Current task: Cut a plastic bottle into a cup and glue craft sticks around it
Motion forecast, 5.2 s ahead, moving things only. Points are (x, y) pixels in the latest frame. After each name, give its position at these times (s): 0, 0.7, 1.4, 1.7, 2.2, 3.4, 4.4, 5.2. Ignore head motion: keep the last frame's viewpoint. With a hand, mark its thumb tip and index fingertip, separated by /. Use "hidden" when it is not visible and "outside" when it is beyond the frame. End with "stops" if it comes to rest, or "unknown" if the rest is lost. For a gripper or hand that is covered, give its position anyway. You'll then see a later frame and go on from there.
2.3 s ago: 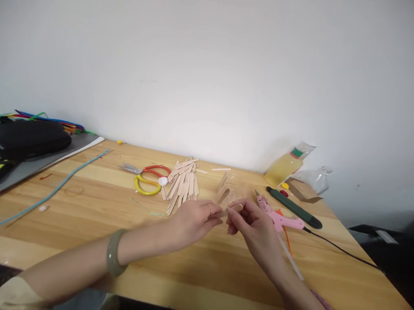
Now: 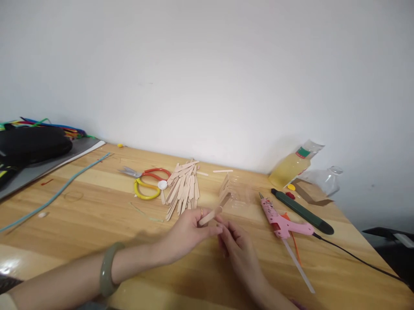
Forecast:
wooden craft stick: (210, 216) (215, 219) (223, 221) (224, 220) (210, 208) (210, 213) (212, 212) (214, 214)
left hand: (222, 226)/(217, 227) (226, 229)/(213, 243) (220, 226)/(228, 227) (222, 223)/(227, 237) (215, 209)/(211, 204) (205, 201)/(214, 206) (210, 218)/(217, 212) (211, 216)/(216, 221)
right hand: (219, 222)/(220, 239) (222, 220)/(214, 209) (225, 221)/(219, 224) (225, 223)/(219, 222) (217, 220)/(210, 214) (211, 223)/(207, 233) (217, 219)/(211, 213) (221, 214)/(217, 216)

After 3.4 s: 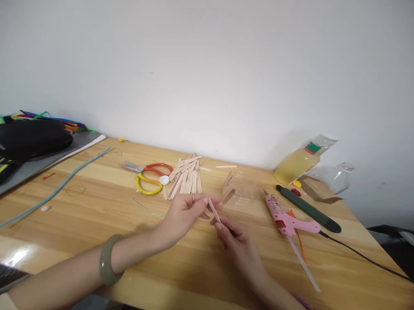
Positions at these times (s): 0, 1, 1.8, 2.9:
wooden craft stick: (214, 210) (216, 209) (218, 211) (223, 217)
left hand: (209, 198)/(218, 203) (213, 215)/(221, 209) (215, 213)/(220, 218) (219, 219)/(222, 226)
right hand: (215, 221)/(210, 230) (222, 216)/(215, 209) (226, 211)/(221, 213) (224, 216)/(225, 224)

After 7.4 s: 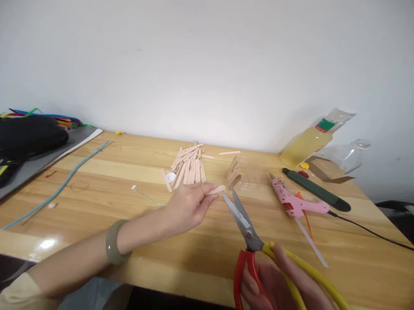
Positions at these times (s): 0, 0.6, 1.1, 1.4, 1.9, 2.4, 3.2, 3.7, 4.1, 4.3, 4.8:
red and yellow scissors: (258, 251) (254, 247) (253, 245) (260, 232) (232, 227) stops
wooden craft stick: (216, 190) (215, 188) (215, 194) (213, 177) (230, 195) (232, 199) (228, 196) (222, 203) (225, 208) (261, 200) (262, 196)
wooden craft stick: hidden hidden hidden hidden hidden hidden hidden (218, 201) (213, 201) (197, 190) hidden
left hand: (216, 194)/(220, 190) (216, 191)/(217, 200) (216, 188)/(207, 209) (207, 179)/(215, 184) (226, 198)/(227, 208) (231, 198)/(231, 214) (223, 193)/(221, 211) (230, 193)/(221, 217) (222, 191)/(224, 207) (204, 181)/(203, 189) (229, 175)/(242, 174)
right hand: (261, 239)/(256, 298) (238, 258)/(243, 261) (240, 261)/(244, 258) (250, 243)/(256, 231) (237, 208)/(235, 198) (236, 199)/(229, 205) (225, 192)/(226, 203) (225, 195)/(224, 205) (242, 190)/(242, 196) (279, 185)/(276, 181) (287, 199)/(273, 192)

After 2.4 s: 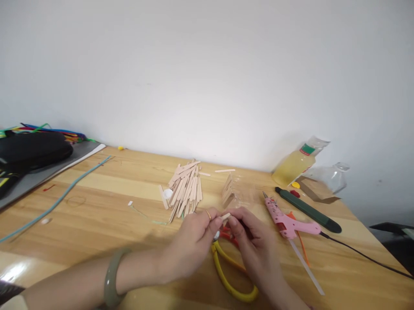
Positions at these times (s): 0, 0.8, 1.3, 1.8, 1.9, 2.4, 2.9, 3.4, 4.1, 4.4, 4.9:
wooden craft stick: (224, 217) (221, 215) (216, 222) (218, 227) (252, 219) (252, 215) (242, 209) (239, 209) (238, 204) stops
wooden craft stick: hidden hidden (212, 219) (208, 219) (193, 208) hidden hidden hidden hidden hidden hidden
left hand: (223, 217)/(224, 233) (217, 211)/(215, 230) (223, 211)/(214, 236) (216, 210)/(218, 226) (200, 199)/(198, 206) (223, 193)/(235, 193) (233, 189)/(236, 199) (233, 191)/(235, 199) (232, 192)/(233, 201) (233, 191)/(234, 200) (234, 191)/(235, 198)
right hand: (228, 217)/(221, 223) (218, 211)/(220, 221) (218, 213)/(218, 224) (234, 208)/(234, 215) (267, 205)/(265, 200) (273, 218)/(262, 212) (253, 206)/(249, 208) (249, 205)/(246, 208) (246, 200)/(244, 201) (246, 198)/(246, 199) (246, 197)/(246, 198)

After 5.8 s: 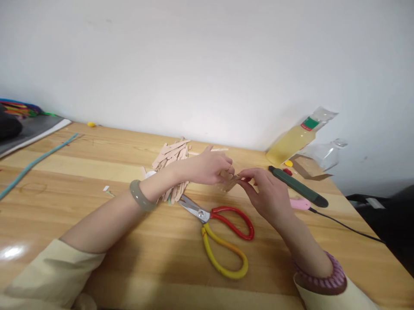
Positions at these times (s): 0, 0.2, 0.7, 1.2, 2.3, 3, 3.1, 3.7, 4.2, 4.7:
clear plastic cup with craft sticks: (230, 180) (232, 180) (236, 178) (233, 180) (228, 178) (232, 171) (236, 159) (253, 152) (257, 160) (257, 157)
left hand: (226, 179)/(225, 182) (227, 179)/(223, 183) (227, 179)/(226, 182) (226, 181)/(223, 186) (225, 183)/(224, 185) (232, 181)/(242, 160) (230, 160)/(238, 124) (236, 168)/(236, 136) (239, 181)/(234, 138) (239, 173)/(236, 144)
right hand: (239, 179)/(240, 178) (239, 179)/(239, 178) (236, 187)/(237, 171) (230, 190)/(232, 190) (227, 191)/(228, 189) (232, 184)/(234, 185) (242, 179)/(241, 176) (255, 172)/(257, 147) (263, 166)/(258, 163) (279, 163)/(277, 136)

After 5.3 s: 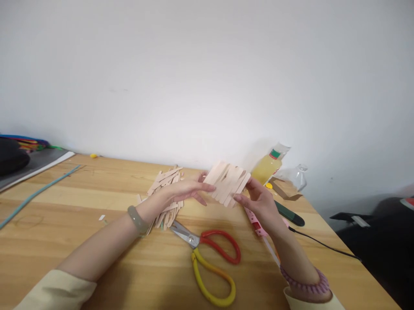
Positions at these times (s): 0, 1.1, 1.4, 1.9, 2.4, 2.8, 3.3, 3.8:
clear plastic cup with craft sticks: (227, 183) (219, 199) (224, 176) (224, 191) (225, 193) (222, 188) (203, 200) (208, 191)
left hand: (216, 190)/(219, 177) (217, 203)/(224, 190) (215, 182)/(209, 176) (230, 193)/(233, 191) (230, 194)/(232, 198) (225, 203)/(223, 204) (190, 191)/(198, 196) (166, 196)/(169, 195)
right hand: (233, 194)/(233, 180) (221, 209)/(218, 186) (241, 187)/(248, 171) (240, 190)/(235, 174) (236, 195)/(234, 175) (224, 203)/(233, 178) (213, 208)/(210, 196) (209, 203)/(208, 201)

